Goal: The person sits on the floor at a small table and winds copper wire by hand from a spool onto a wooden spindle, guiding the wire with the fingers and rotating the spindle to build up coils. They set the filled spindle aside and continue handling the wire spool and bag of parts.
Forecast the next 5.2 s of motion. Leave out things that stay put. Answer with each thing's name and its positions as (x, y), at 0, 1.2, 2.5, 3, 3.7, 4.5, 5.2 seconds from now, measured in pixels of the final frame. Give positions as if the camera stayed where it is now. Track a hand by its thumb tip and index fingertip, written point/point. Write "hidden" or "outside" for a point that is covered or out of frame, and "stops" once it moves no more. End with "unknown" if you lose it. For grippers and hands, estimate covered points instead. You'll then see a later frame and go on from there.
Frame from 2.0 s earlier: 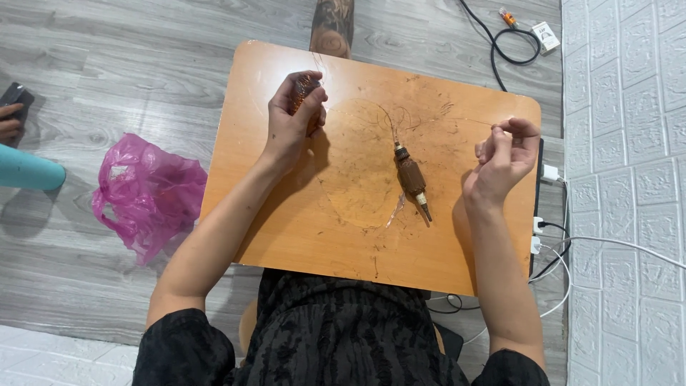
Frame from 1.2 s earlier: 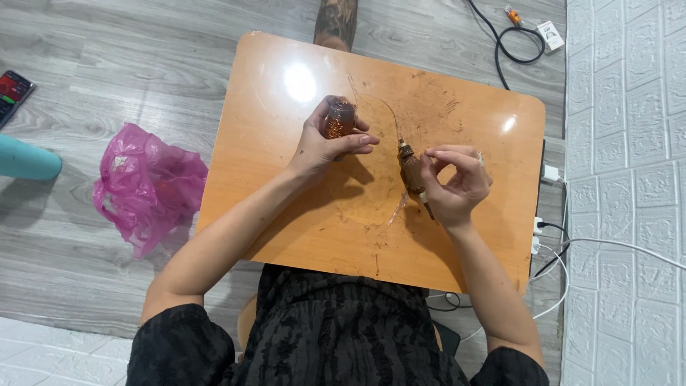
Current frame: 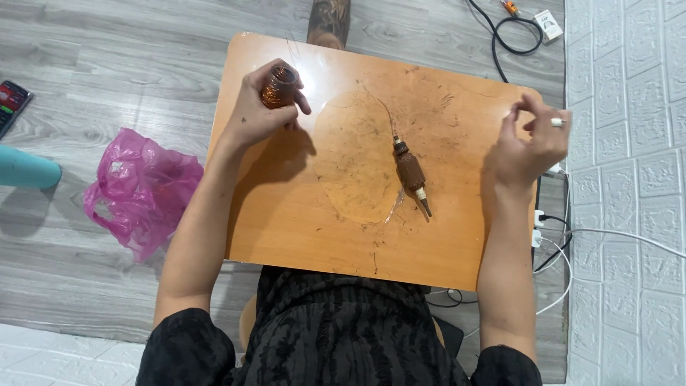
grey tube spool wound with copper wire: (279, 88) (266, 76) (362, 161) (355, 151) (359, 147) (368, 154) (368, 150)
left hand: (288, 111)/(297, 89) (280, 97)/(285, 72) (382, 178)/(378, 152) (377, 167)/(374, 138) (375, 159)/(377, 129) (373, 164)/(375, 136) (383, 160)/(385, 138)
right hand: (518, 110)/(522, 92) (585, 115)/(581, 112) (393, 164)/(408, 115) (436, 138)/(448, 121) (438, 138)/(444, 122) (383, 162)/(417, 124) (396, 155)/(442, 110)

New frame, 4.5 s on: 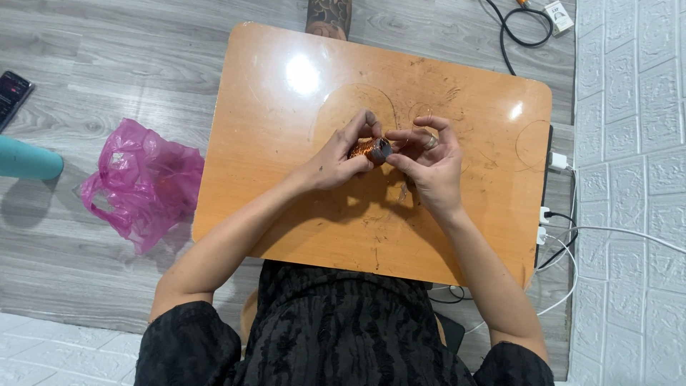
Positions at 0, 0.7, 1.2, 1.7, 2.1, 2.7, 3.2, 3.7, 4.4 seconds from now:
grey tube spool wound with copper wire: (370, 151) (370, 146) (372, 155) (371, 155) (370, 155) (370, 157) (372, 167) (373, 174) (373, 178)
left hand: (375, 161)/(378, 133) (386, 158)/(387, 135) (382, 170)/(387, 142) (382, 170)/(385, 141) (391, 176)/(384, 144) (385, 165)/(383, 153) (381, 174)/(393, 152) (382, 185)/(390, 168) (379, 193)/(379, 168)
right hand: (386, 160)/(421, 121) (399, 152)/(446, 107) (396, 154)/(431, 106) (395, 155)/(416, 120) (388, 157)/(413, 123) (389, 155)/(414, 124) (383, 161)/(401, 130) (386, 175)/(401, 139) (384, 179)/(405, 146)

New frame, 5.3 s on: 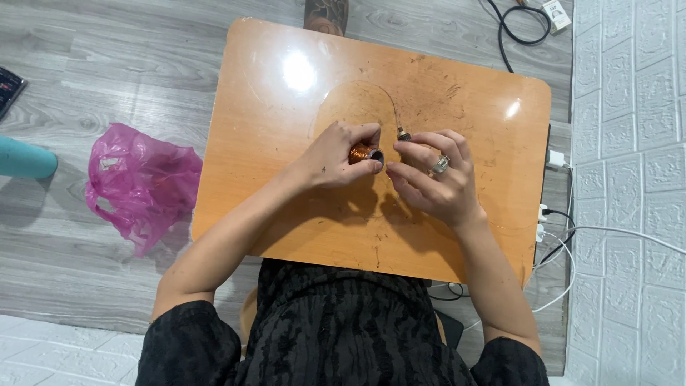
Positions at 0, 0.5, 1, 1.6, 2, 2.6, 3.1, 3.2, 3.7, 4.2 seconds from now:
grey tube spool wound with copper wire: (364, 157) (370, 157) (363, 141) (368, 150) (367, 153) (372, 163) (374, 163) (374, 161) (365, 147) (371, 153)
left hand: (378, 166)/(369, 157) (382, 165)/(372, 164) (373, 146)/(367, 143) (377, 154)/(377, 152) (380, 166)/(377, 156) (386, 180)/(387, 147) (385, 172)/(389, 157) (383, 170)/(388, 154) (371, 156)/(377, 133) (371, 152)/(391, 133)
right hand: (394, 162)/(390, 164) (390, 172)/(392, 179) (394, 176)/(397, 176) (384, 173)/(405, 193) (383, 177)/(385, 175) (393, 163)/(391, 152) (398, 154)/(403, 148) (394, 163)/(400, 159) (385, 163)/(393, 157) (385, 170)/(387, 173)

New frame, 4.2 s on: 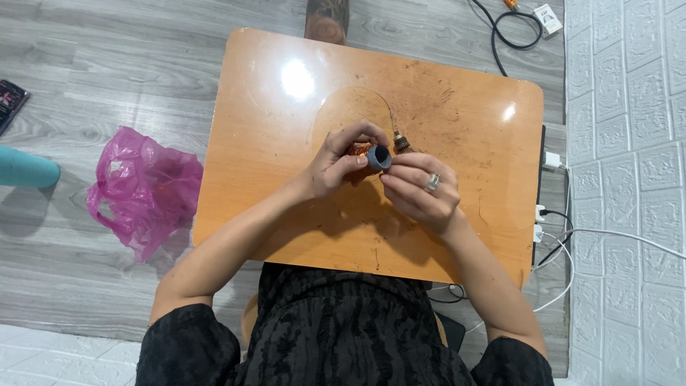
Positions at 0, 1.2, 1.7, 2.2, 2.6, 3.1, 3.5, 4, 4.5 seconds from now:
grey tube spool wound with copper wire: (368, 159) (371, 174) (370, 186) (362, 157) (356, 151) (367, 161) stops
left hand: (368, 158)/(387, 140) (378, 186)/(373, 169) (375, 198)/(395, 187) (364, 143)/(373, 143) (357, 130)/(368, 129) (369, 152)/(378, 150) (375, 160)/(380, 148) (368, 152)/(377, 142) (373, 156)/(383, 147)
right hand: (381, 175)/(383, 178) (388, 168)/(389, 166) (393, 184)/(393, 182) (390, 170)/(390, 151) (417, 152)/(429, 139) (417, 135)/(433, 129) (417, 145)/(436, 147) (402, 148)/(435, 140) (416, 151)/(450, 142)

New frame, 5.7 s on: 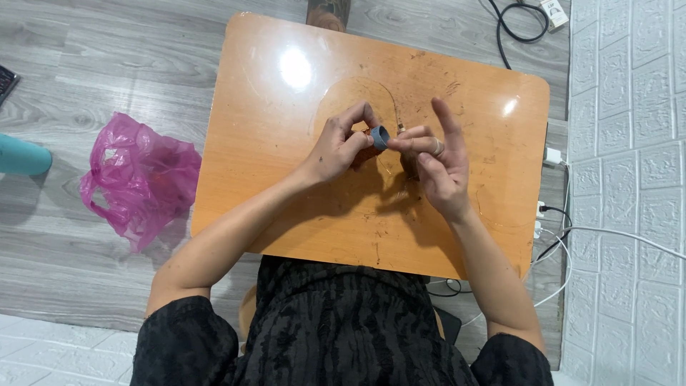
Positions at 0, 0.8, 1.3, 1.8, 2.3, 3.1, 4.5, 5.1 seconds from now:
left hand: (368, 138)/(377, 134) (371, 144)/(382, 139) (364, 136)/(375, 130) (378, 150)/(381, 132) (375, 148)/(381, 133) (369, 135)/(378, 136) (358, 121)/(369, 120) (362, 134)/(371, 126)
right hand: (422, 154)/(442, 99) (419, 147)/(436, 103) (383, 158)/(448, 89) (379, 153)/(410, 108) (384, 151)/(409, 110) (385, 154)/(395, 143) (384, 151)/(379, 145) (393, 150)/(380, 140)

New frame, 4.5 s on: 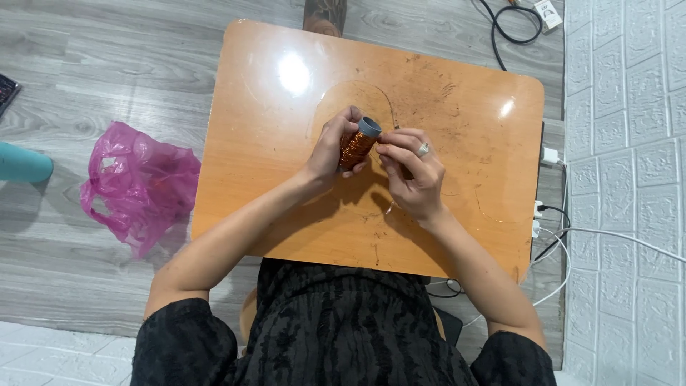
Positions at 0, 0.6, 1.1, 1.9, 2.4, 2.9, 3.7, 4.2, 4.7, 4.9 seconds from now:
grey tube spool wound with copper wire: (359, 144) (363, 141) (367, 145) (373, 156) (367, 148) (355, 135) (334, 113) (328, 104) (330, 98) (338, 112)
left hand: (355, 124)/(366, 123) (358, 137)/(367, 129) (370, 148)/(380, 133) (378, 166)/(374, 144) (392, 161)/(389, 139) (364, 130)/(366, 126) (343, 98)/(345, 108) (350, 107)/(339, 106) (345, 107)/(329, 87) (341, 111)/(350, 97)
right hand: (380, 153)/(375, 148) (389, 152)/(376, 142) (383, 157)/(395, 149) (370, 167)/(391, 139) (387, 153)/(408, 126) (366, 162)/(385, 128) (400, 140)/(392, 140) (406, 135)/(406, 139) (411, 139)/(402, 144) (457, 116)/(454, 116)

